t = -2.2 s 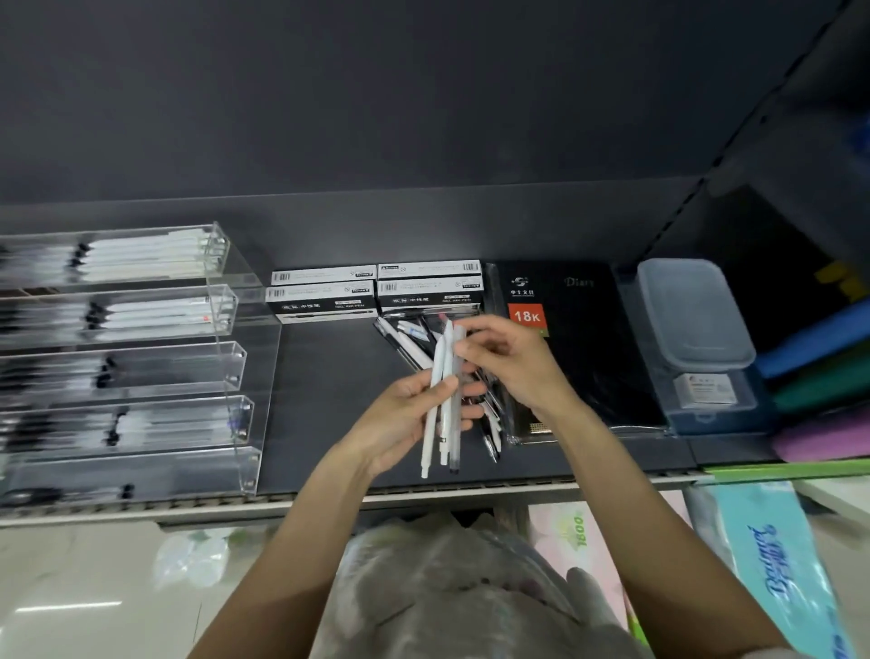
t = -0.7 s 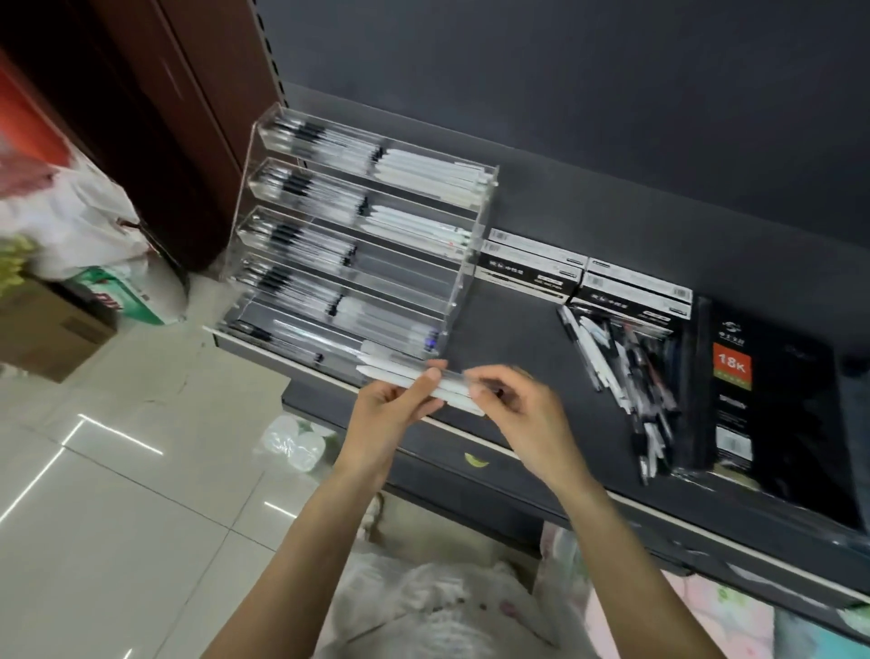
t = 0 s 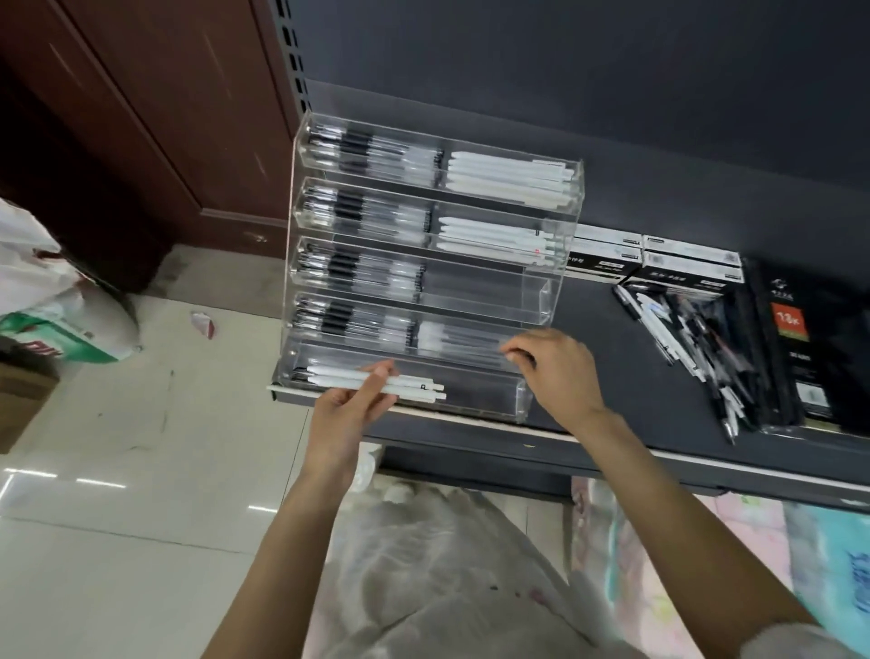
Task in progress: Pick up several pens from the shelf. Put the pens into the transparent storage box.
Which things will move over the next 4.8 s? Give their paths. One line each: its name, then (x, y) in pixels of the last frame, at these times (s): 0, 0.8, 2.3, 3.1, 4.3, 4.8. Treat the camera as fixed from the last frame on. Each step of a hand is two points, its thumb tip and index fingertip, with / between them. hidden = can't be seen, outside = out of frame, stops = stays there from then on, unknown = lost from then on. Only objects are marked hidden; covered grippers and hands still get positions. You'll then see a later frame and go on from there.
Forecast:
bunch of white pens: (372, 385) (414, 403) (488, 292) (488, 301) (480, 299) (480, 299)
bunch of mostly white pens: hidden hidden (670, 324) (670, 324) (661, 338) (661, 350)
left hand: (384, 368)/(398, 371) (425, 389)/(428, 375) (467, 286)/(472, 277) (480, 299)/(471, 298) (635, 329)/(655, 318) (637, 348)/(626, 347)
right hand: (508, 355)/(499, 350) (498, 365)/(493, 352) (568, 337)/(544, 319) (546, 301)/(517, 293) (701, 385)/(694, 357) (736, 356)/(732, 333)

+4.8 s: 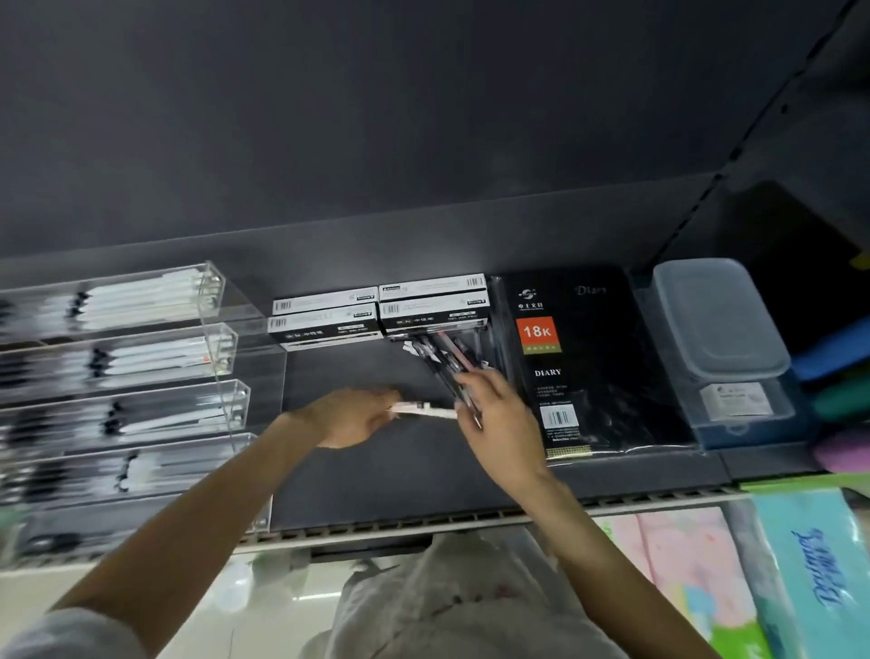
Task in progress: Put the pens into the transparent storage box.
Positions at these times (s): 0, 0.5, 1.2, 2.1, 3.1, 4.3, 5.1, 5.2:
bunch of mostly white pens: (405, 408) (391, 409) (370, 468) (403, 385) (324, 446) (357, 431) (240, 494) (202, 510)
clear pen with black grip: hidden hidden (390, 466) (350, 490) (301, 470) (353, 380) (239, 470) (201, 482)
clear pen with black grip: hidden hidden (311, 518) (286, 535) (255, 499) (333, 400) (203, 497) (157, 514)
left hand: (392, 409)/(394, 407) (399, 428)/(423, 427) (369, 465)/(402, 447) (354, 481)/(364, 482) (312, 426)/(338, 424) (349, 412)/(357, 399) (237, 475)/(265, 475) (199, 488)/(228, 500)
right hand: (460, 400)/(457, 374) (442, 355)/(448, 312) (403, 404)/(398, 393) (433, 356)/(428, 352) (341, 456)/(349, 419) (420, 380)/(413, 374) (297, 464)/(289, 462) (253, 483)/(250, 481)

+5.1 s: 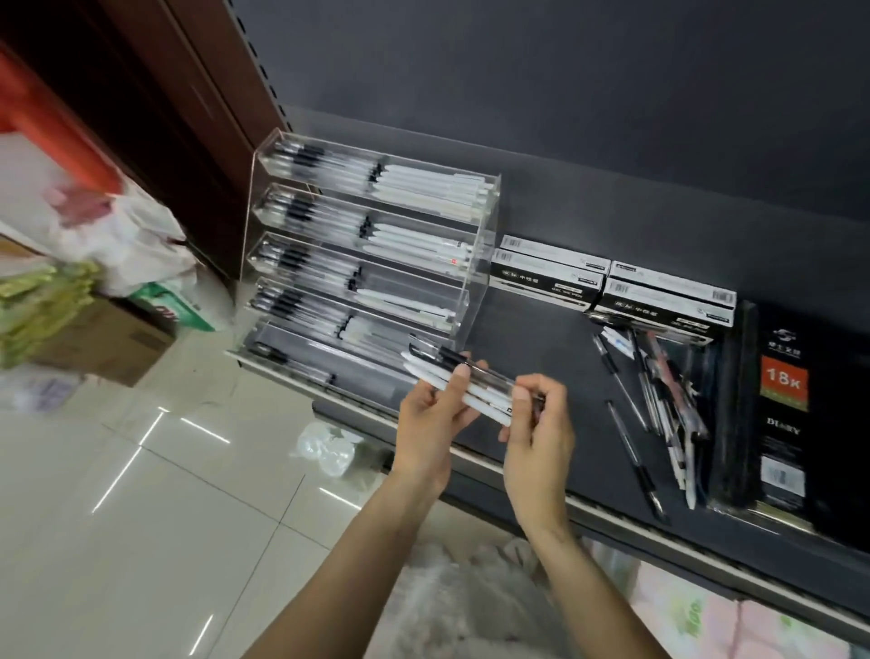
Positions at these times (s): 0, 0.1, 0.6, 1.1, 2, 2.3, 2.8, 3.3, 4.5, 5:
bunch of mostly white pens: (459, 387) (425, 384) (234, 371) (215, 371) (227, 370) (230, 371) (236, 364) (244, 349) (356, 274) (410, 283)
clear pen with black grip: (469, 367) (433, 361) (304, 354) (299, 360) hidden hidden hidden hidden hidden hidden
clear pen with black grip: (465, 375) (422, 370) (207, 353) (176, 350) (244, 345) (256, 345) (261, 343) hidden hidden hidden
left hand: (464, 370)/(482, 382) (428, 365)/(442, 387) (228, 349)/(244, 351) (208, 351)/(219, 350) (218, 349)/(236, 345) (218, 349)/(237, 348) (226, 342)/(244, 341) (238, 328)/(252, 321) (336, 255)/(330, 252) (384, 297)/(390, 289)
right hand: (523, 387)/(517, 382) (480, 383)/(476, 381) (335, 370)/(332, 366) (332, 385)/(322, 375) (303, 362)/(305, 361) (324, 395)/(309, 387) (331, 384)/(308, 362) (269, 346)/(265, 336) (376, 294)/(379, 276) (467, 306)/(454, 294)

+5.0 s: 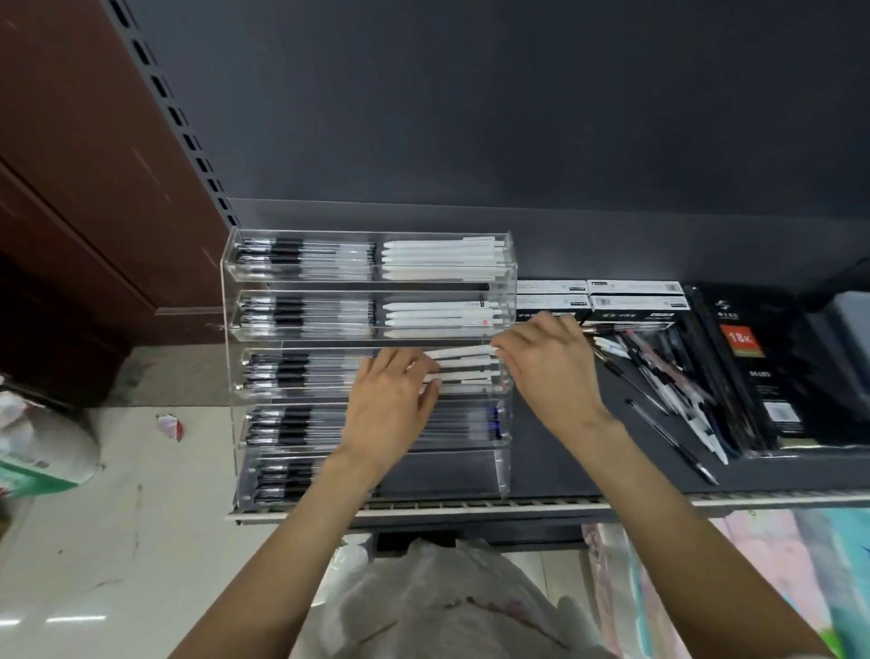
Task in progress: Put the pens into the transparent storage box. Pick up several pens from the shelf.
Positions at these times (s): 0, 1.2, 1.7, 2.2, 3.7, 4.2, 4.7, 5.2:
bunch of black and white pens: hidden (655, 398) (655, 398) (655, 398) (659, 383) (639, 400) (641, 400) (694, 416)
left hand: (431, 379)/(431, 369) (433, 377)/(424, 362) (424, 375)/(417, 372) (433, 376)/(425, 360) (614, 373)/(617, 354) (641, 425)/(632, 421) (626, 411)/(632, 417) (683, 430)/(692, 418)
right hand: (519, 361)/(508, 354) (510, 397)/(489, 388) (511, 387)/(486, 380) (503, 378)/(476, 362) (653, 457)/(661, 433) (645, 427)/(647, 417) (660, 390)/(649, 386) (680, 394)/(681, 398)

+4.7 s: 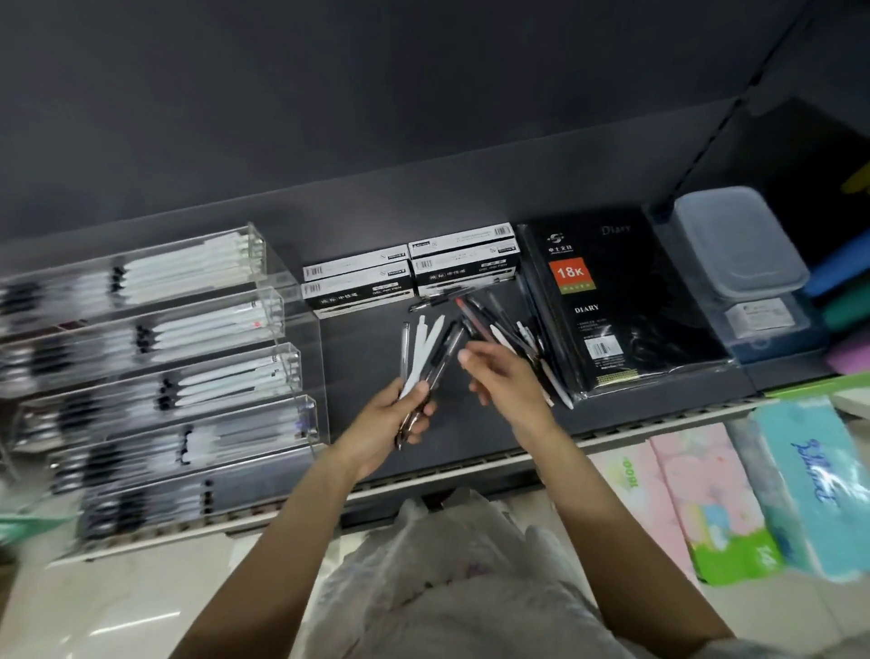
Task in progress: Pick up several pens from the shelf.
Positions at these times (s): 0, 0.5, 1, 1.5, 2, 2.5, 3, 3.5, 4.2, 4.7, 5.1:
bunch of black and white pens: (423, 374) (446, 386) (462, 371) (413, 354) (410, 337) (394, 365) (413, 380) (421, 371) (389, 337) (392, 338) (420, 352)
left hand: (427, 384)/(435, 388) (456, 399)/(475, 381) (473, 385)/(483, 375) (431, 356)/(441, 336) (428, 351)/(436, 341) (413, 381)/(421, 374) (428, 388)/(439, 374) (436, 385)/(448, 372) (415, 342)/(421, 327) (411, 350)/(417, 351) (428, 377)/(435, 371)
right hand: (460, 354)/(465, 348) (450, 362)/(452, 365) (479, 346)/(472, 308) (487, 330)/(489, 325) (452, 330)/(447, 322) (403, 321)/(407, 302) (400, 324)/(392, 314) (403, 315)/(412, 313) (452, 360)/(452, 357) (445, 341)/(439, 332) (394, 292)/(413, 295)

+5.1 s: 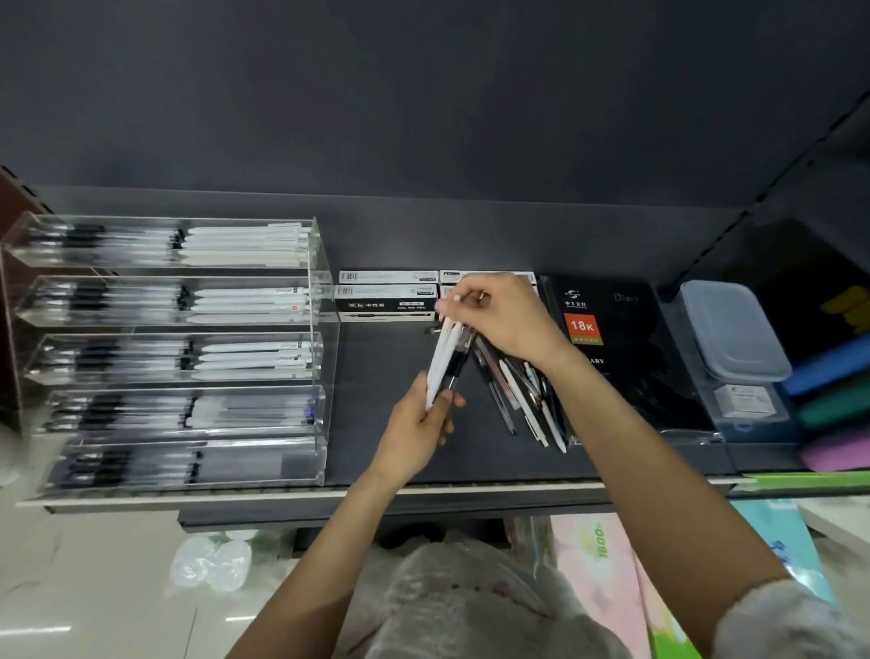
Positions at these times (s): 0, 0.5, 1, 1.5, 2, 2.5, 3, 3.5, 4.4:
bunch of black and white pens: (446, 360) (413, 352) (402, 369) (296, 416) (141, 452) outside outside outside outside
clear pen with black grip: hidden hidden (411, 356) (320, 392) (166, 433) (113, 470) (114, 470) hidden hidden
clear pen with black grip: hidden hidden hidden hidden hidden outside outside (4, 501) (133, 470)
left hand: (443, 388)/(453, 382) (423, 356)/(434, 362) (418, 370)/(425, 372) (328, 406)/(340, 393) (175, 444)/(199, 428) (1, 514)/(21, 494) outside (22, 501)/(38, 478) (1, 530)/(15, 503)
right hand: (436, 301)/(449, 308) (461, 376)/(464, 375) (449, 414)/(451, 397) (353, 432)/(361, 434) (189, 464)/(202, 460) (162, 480)/(160, 471) (172, 470)/(155, 460) (75, 506)/(79, 496) (195, 489)/(173, 483)

